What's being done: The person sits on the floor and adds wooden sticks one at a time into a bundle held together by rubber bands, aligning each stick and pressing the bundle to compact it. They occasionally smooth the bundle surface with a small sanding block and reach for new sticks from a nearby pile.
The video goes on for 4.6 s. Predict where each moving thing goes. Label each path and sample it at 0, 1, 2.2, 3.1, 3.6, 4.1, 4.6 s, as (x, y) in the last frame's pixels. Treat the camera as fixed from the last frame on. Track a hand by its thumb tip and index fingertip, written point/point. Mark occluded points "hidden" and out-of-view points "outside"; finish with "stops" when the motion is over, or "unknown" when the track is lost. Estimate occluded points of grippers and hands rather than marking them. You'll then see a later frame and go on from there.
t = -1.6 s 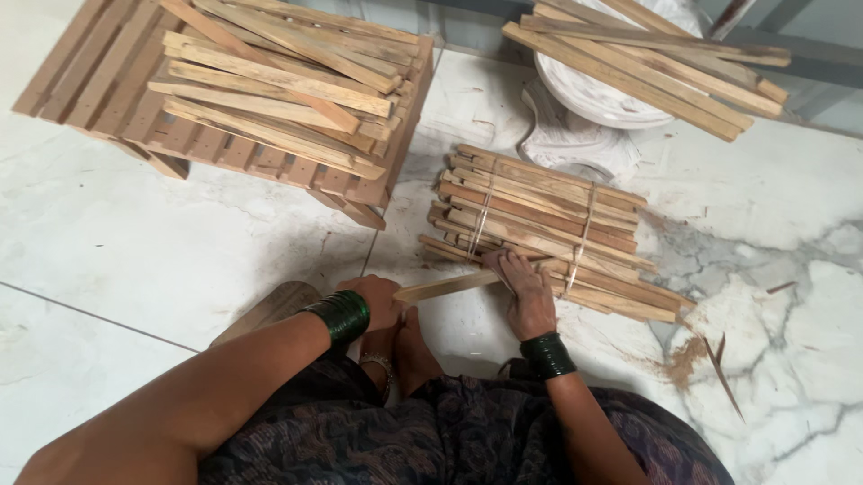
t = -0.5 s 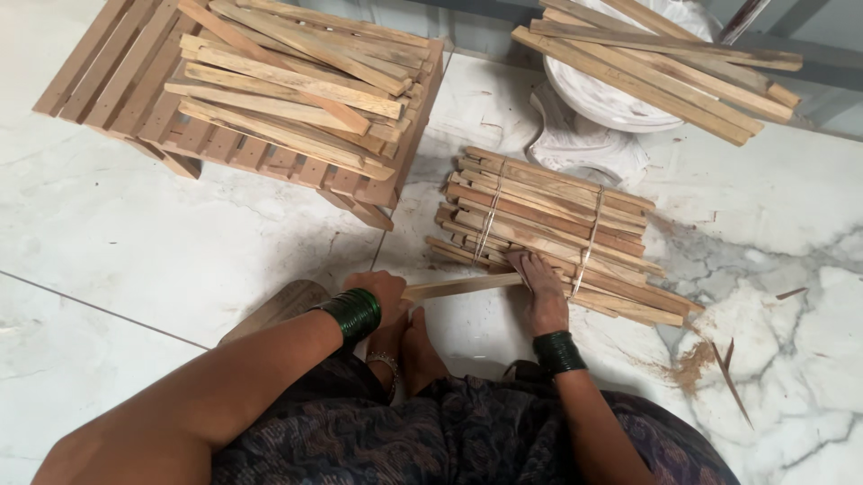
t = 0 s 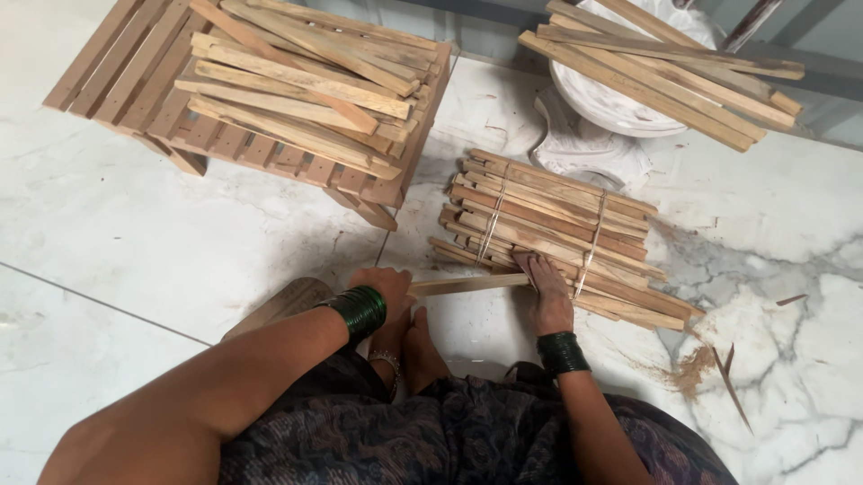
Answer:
dark reddish sanding block: (525, 261) (527, 262) (455, 282) (503, 272) (457, 282) (491, 274) (514, 270)
left hand: (412, 299)/(400, 283) (398, 299)/(410, 263) (410, 319)/(426, 285) (407, 326)/(416, 296) (379, 323)/(392, 284) (376, 315)/(388, 297) (375, 315)/(387, 293)
right hand: (540, 287)/(531, 251) (527, 287)/(526, 256) (491, 312)/(467, 279) (514, 294)/(495, 272) (488, 309)/(464, 280) (495, 295)/(492, 268) (530, 293)/(523, 259)

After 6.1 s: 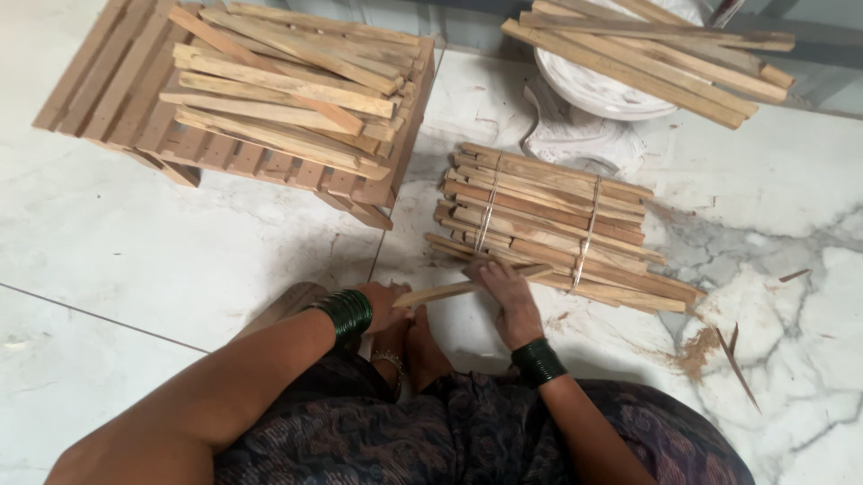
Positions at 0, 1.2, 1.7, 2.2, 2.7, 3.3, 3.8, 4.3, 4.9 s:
pale wooden stick: (469, 287) (239, 59) (255, 79) (271, 109) hidden hidden hidden hidden hidden
dark reddish sanding block: (476, 269) (570, 231) (544, 243) (535, 248) (540, 250) (544, 255) (551, 234) (605, 228) (604, 258)
left hand: (412, 313)/(409, 287) (290, 146)/(253, 85) (337, 141)/(339, 145) (374, 173)/(362, 108) (377, 210)/(387, 150) (373, 246)/(409, 219) (400, 295)/(425, 266) (377, 325)/(393, 301) (379, 325)/(386, 315)
right hand: (507, 301)/(483, 266) (590, 261)/(581, 227) (568, 265)/(552, 236) (563, 269)/(545, 241) (570, 271)/(552, 243) (570, 279)/(547, 242) (557, 257)/(554, 219) (615, 246)/(609, 211) (604, 277)/(613, 234)

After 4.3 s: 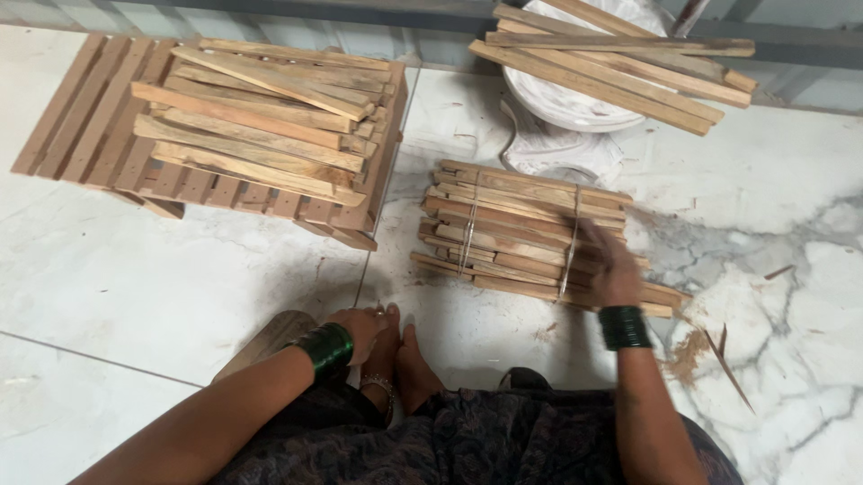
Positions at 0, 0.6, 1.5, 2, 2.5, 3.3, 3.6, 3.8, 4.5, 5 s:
dark reddish sanding block: (591, 234) (593, 264) (683, 258) (598, 261) (595, 267) (615, 272) (638, 283) (627, 276) (695, 283) (638, 269)
pale wooden stick: (556, 263) (556, 263) (556, 263) (556, 263) (556, 263) (562, 268) (569, 272) (572, 272) (628, 279) (645, 285)
left hand: (370, 345)/(386, 319) (373, 345)/(379, 333) (362, 354)/(370, 344) (367, 349)/(376, 340) (364, 355)/(370, 345) (363, 353)/(369, 344) (367, 355)/(370, 347) (368, 352)/(370, 347) (361, 357)/(365, 347) (361, 354)/(369, 341)
right hand: (602, 252)/(593, 217) (594, 282)/(599, 239) (697, 265)/(705, 228) (590, 286)/(582, 247) (577, 288)/(573, 257) (594, 270)/(599, 251) (616, 273)/(625, 255) (606, 277)/(612, 253) (680, 281)/(686, 256) (624, 282)/(628, 263)

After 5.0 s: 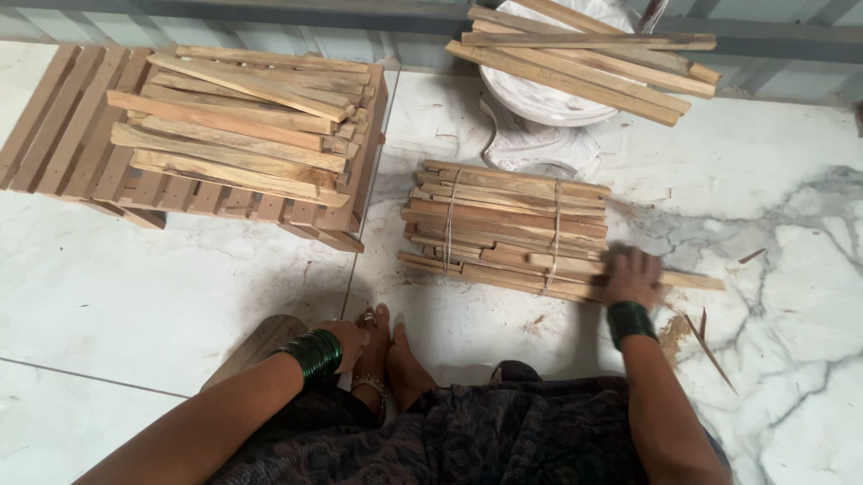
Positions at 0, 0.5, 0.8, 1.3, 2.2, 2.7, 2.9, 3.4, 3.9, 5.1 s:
dark reddish sanding block: (620, 260) (680, 241) (525, 252) (504, 253) (507, 258) (485, 263) (519, 258) (510, 255) (519, 258) (523, 258)
pale wooden stick: (626, 272) (673, 268) (536, 291) (494, 291) (494, 287) (465, 276) (470, 274) (473, 275) (486, 289) (498, 292)
left hand: (352, 358)/(360, 344) (401, 333)/(408, 294) (503, 367)/(497, 263) (477, 308)/(504, 272) (444, 321)/(490, 288) (421, 292)/(450, 260) (421, 275)/(431, 242) (436, 291)/(445, 258) (440, 326)/(505, 280) (453, 331)/(528, 306)
right hand: (608, 273)/(611, 255) (676, 257)/(664, 240) (539, 276)/(533, 261) (511, 303)/(498, 262) (520, 306)/(507, 259) (501, 311)/(489, 262) (511, 281)/(515, 236) (529, 290)/(511, 244) (527, 294)/(524, 244) (517, 281)/(525, 242)

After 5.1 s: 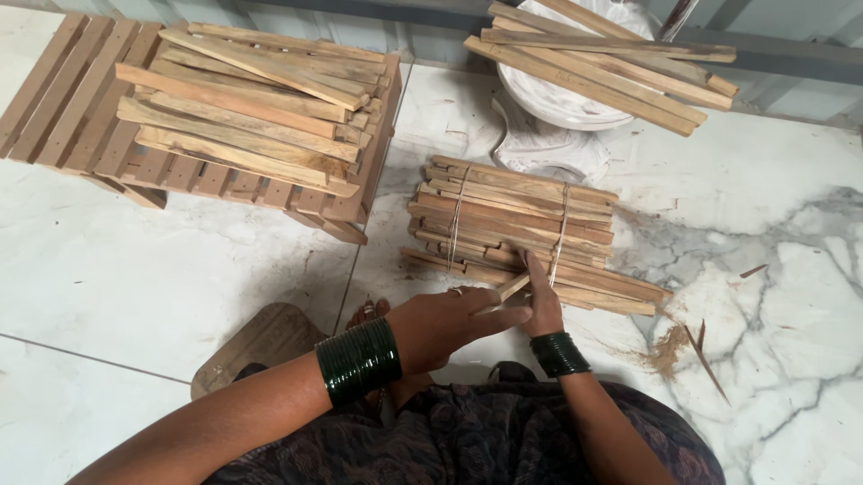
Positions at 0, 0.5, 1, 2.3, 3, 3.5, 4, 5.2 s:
pale wooden stick: (502, 292) (498, 289) (497, 285) (488, 281) (487, 280) (485, 279) (480, 280) (474, 283)
left hand: (454, 329)/(531, 307) (448, 328)/(518, 297) (441, 320)/(508, 285) (439, 313)/(494, 270) (446, 307)/(484, 266) (451, 303)/(480, 264) (452, 304)/(473, 262) (449, 306)/(467, 265)
right hand: (517, 283)/(527, 243) (522, 280)/(524, 241) (528, 293)/(525, 246) (538, 295)/(525, 248) (535, 287)/(526, 244) (538, 287)/(525, 244) (537, 291)/(522, 247) (535, 301)/(516, 255)

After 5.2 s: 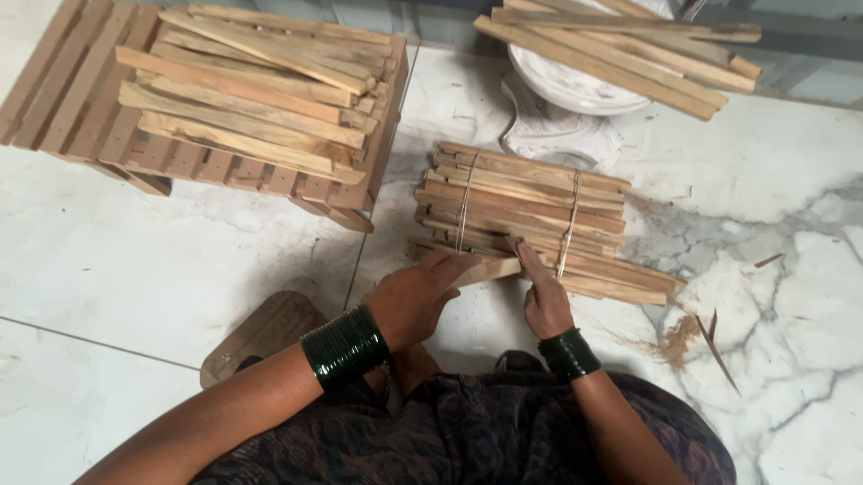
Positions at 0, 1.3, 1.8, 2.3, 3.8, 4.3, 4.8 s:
left hand: (456, 295)/(475, 253) (457, 297)/(470, 270) (459, 299)/(468, 276) (463, 306)/(477, 276) (456, 309)/(466, 289) (455, 312)/(465, 292) (451, 314)/(463, 290)

